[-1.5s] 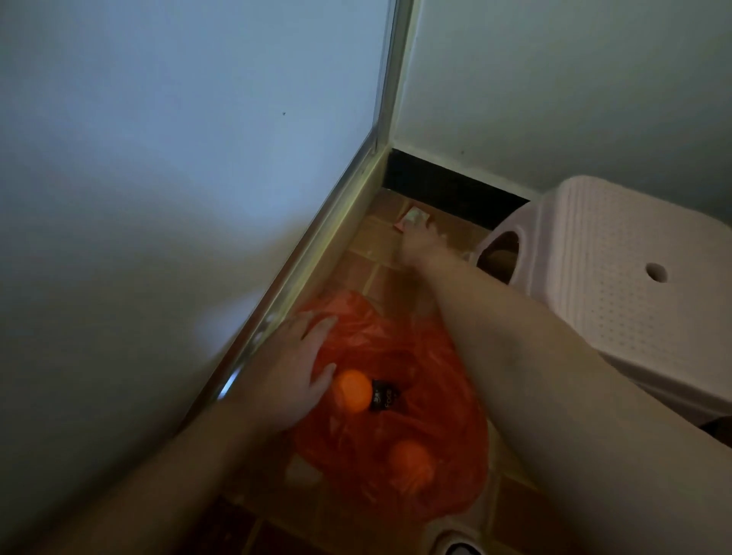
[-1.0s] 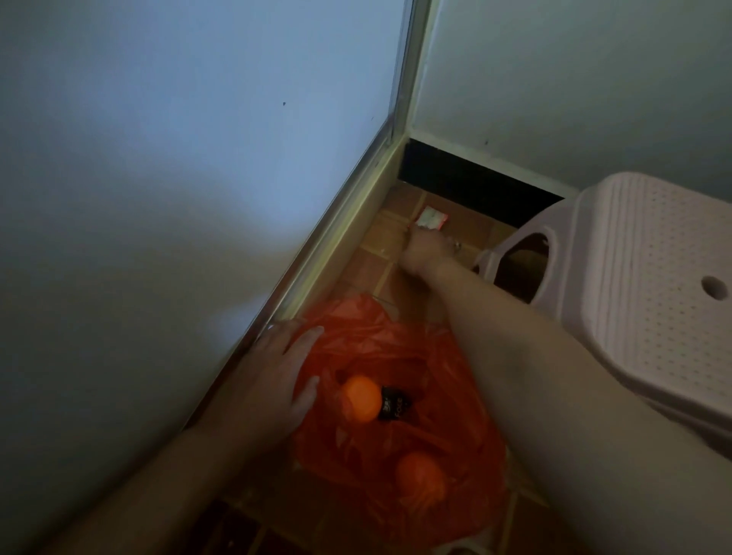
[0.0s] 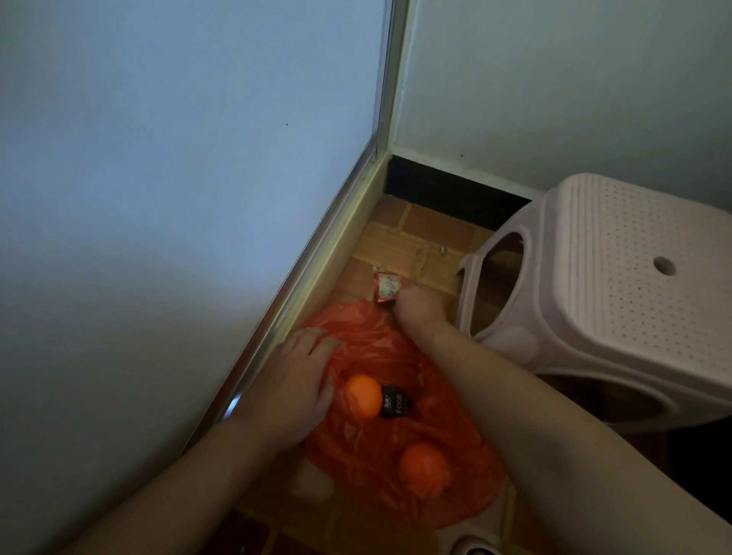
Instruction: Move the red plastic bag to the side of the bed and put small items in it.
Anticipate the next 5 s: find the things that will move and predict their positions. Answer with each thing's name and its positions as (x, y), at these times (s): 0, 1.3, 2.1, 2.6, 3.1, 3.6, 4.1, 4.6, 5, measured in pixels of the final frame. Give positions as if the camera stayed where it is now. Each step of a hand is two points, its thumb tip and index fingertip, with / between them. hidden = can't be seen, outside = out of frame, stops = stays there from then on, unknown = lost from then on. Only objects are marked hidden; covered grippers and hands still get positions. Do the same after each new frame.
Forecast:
red plastic bag: (398, 418) (398, 421) (403, 414) (392, 413) (390, 409) (387, 410) (380, 406) (395, 411) (403, 410)
small red and white packet: (388, 287) (418, 330) (420, 289) (401, 378) (401, 393) stops
left hand: (332, 374)/(340, 336) (354, 350)/(354, 325) (345, 348)/(347, 332) (334, 361)/(336, 342) (340, 365)/(343, 343) (309, 381)/(311, 343) (303, 394)/(296, 377) (339, 371)/(353, 363) (356, 336)/(378, 331)
right hand: (404, 303)/(403, 303) (443, 337)/(442, 325) (432, 295)/(429, 300) (418, 393)/(417, 388) (412, 409)/(402, 385) (404, 392)/(407, 342) (407, 368)/(407, 360) (434, 365)/(428, 347) (450, 353)/(445, 349)

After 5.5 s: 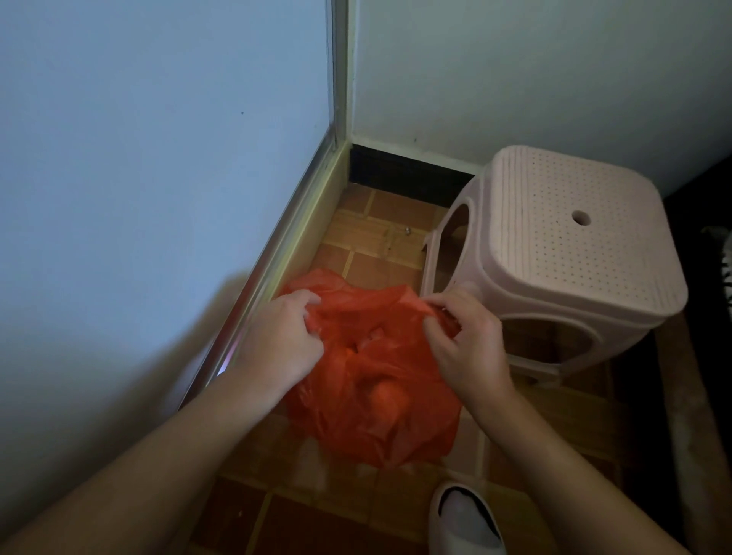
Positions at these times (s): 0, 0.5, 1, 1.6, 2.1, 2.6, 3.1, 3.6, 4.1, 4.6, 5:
red plastic bag: (372, 368) (369, 363) (350, 365) (339, 352) (345, 354) (343, 361) (344, 361) (360, 363) (351, 360) (405, 297) hidden
left hand: (312, 324)/(322, 295) (320, 303)/(332, 286) (347, 369)/(301, 318) (286, 293)/(296, 305) (348, 379)/(331, 378) (332, 380)/(333, 353) (297, 362)/(285, 348) (306, 356)/(300, 355) (287, 325)/(295, 293) (213, 244)/(215, 143) unknown
right hand: (427, 310)/(418, 301) (413, 306)/(415, 273) (368, 329)/(358, 301) (372, 307)/(360, 289) (363, 299)/(358, 274) (302, 338)/(322, 312) (347, 362)/(337, 344) (381, 381)/(371, 363) (381, 337)/(371, 316) (558, 236)/(524, 191) unknown

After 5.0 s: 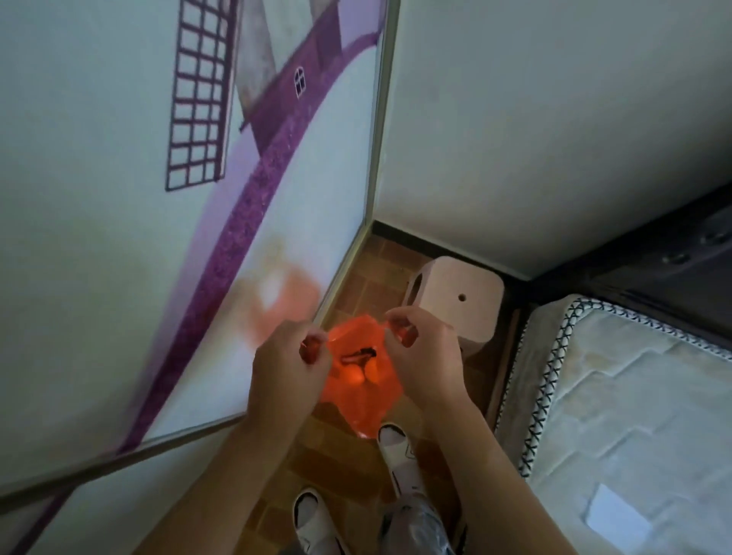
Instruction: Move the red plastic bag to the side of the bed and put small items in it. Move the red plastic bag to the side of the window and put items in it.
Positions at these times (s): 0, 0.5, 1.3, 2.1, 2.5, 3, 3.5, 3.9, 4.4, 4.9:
red plastic bag: (359, 372) (373, 390) hidden hidden hidden hidden hidden hidden hidden hidden
left hand: (327, 347)/(327, 336) (270, 350)/(266, 338) unknown
right hand: (386, 328)/(385, 312) (417, 265)/(391, 251) unknown

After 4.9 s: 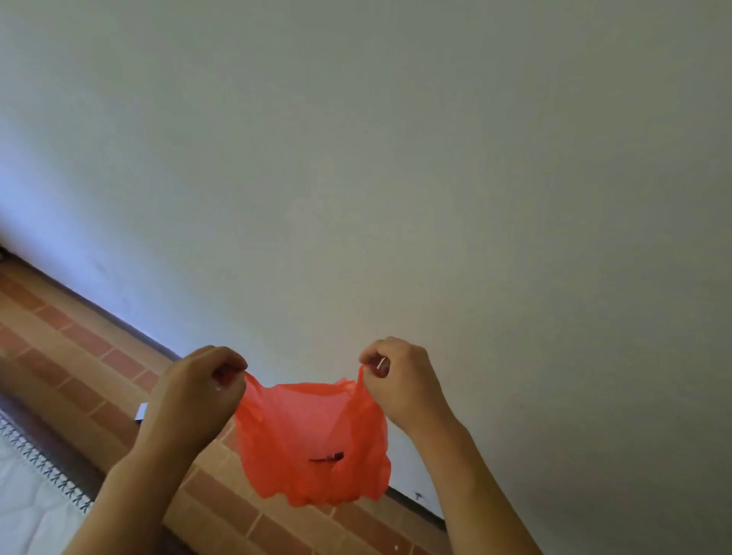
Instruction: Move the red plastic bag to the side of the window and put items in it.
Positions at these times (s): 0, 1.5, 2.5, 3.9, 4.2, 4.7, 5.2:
red plastic bag: (313, 441) (106, 326) (121, 377) (139, 418) stops
left hand: (238, 381)/(247, 372) (45, 348)/(42, 334) (91, 393)/(90, 385) (91, 434)/(95, 431) (89, 432)/(87, 434) (110, 421)/(92, 427) (126, 436)/(97, 437)
right hand: (372, 368)/(361, 364) (135, 284)/(126, 287) (145, 358)/(138, 360) (144, 407)/(132, 394) (151, 403)/(142, 388) (157, 440)/(134, 430) (168, 446)/(151, 447)

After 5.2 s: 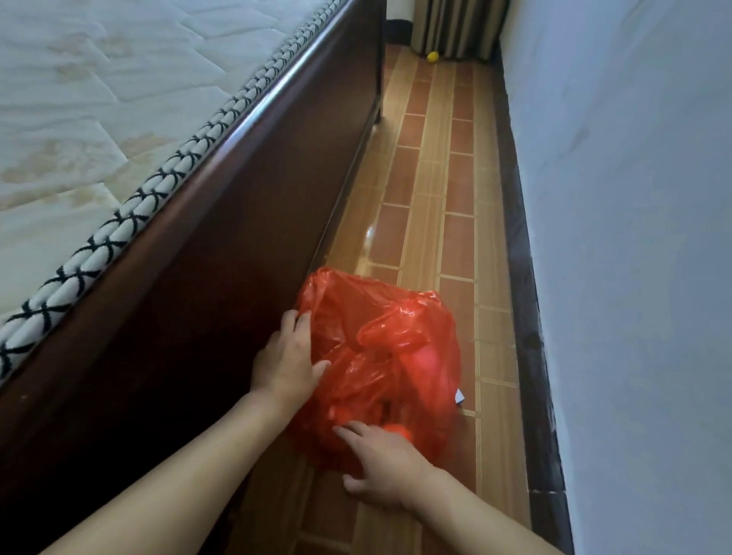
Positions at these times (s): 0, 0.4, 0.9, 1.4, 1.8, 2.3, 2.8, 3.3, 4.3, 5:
red plastic bag: (377, 366) (370, 378) (371, 394) (388, 388) (380, 389) (365, 430) (343, 462) (363, 441) (375, 428) (369, 422)
left hand: (331, 363)/(307, 313) (278, 383)/(291, 359) (282, 388)/(276, 394) (350, 353)/(346, 331) (330, 362)/(341, 339) (338, 425)/(334, 379) (321, 405)/(326, 368) (326, 423)/(316, 378) (295, 406)/(309, 375) (305, 412)/(307, 357)
right hand: (346, 474)/(337, 424) (376, 363)/(369, 304) (374, 398)/(373, 360) (353, 430)/(339, 400) (372, 423)/(368, 426) (320, 552)/(321, 548) (304, 395)/(315, 338) (364, 453)/(359, 382) (452, 389)/(435, 371) (417, 414)/(416, 375)

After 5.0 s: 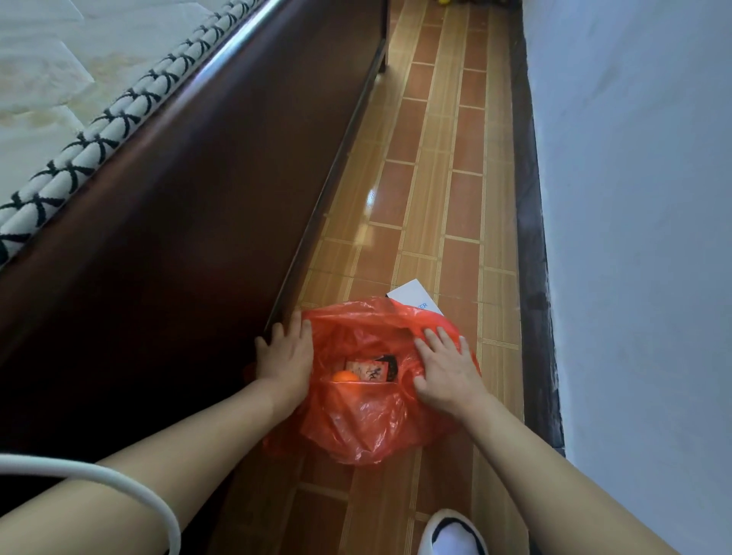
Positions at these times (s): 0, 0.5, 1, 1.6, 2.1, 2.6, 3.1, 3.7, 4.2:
red plastic bag: (368, 380) (379, 393) (379, 401) (373, 404) (376, 403) (377, 405) (375, 408) (375, 399) (369, 390)
white and blue box: (416, 301) (416, 301) (416, 301) (432, 312) (449, 315) (451, 324) (410, 351) (394, 347) (362, 362)
left hand: (303, 369)/(305, 315) (345, 351)/(320, 328) (337, 391)/(349, 341) (334, 387)/(353, 341) (341, 392)/(342, 328) (340, 380)/(344, 319) (314, 360)/(332, 311) (322, 353)/(344, 306) (322, 357)/(348, 305)
right hand: (418, 373)/(417, 335) (441, 395)/(437, 374) (432, 347)/(444, 320) (435, 362)/(424, 355) (453, 364)/(458, 352) (458, 367)/(483, 341) (471, 371)/(485, 352) (419, 369)/(435, 334) (389, 397)/(398, 353)

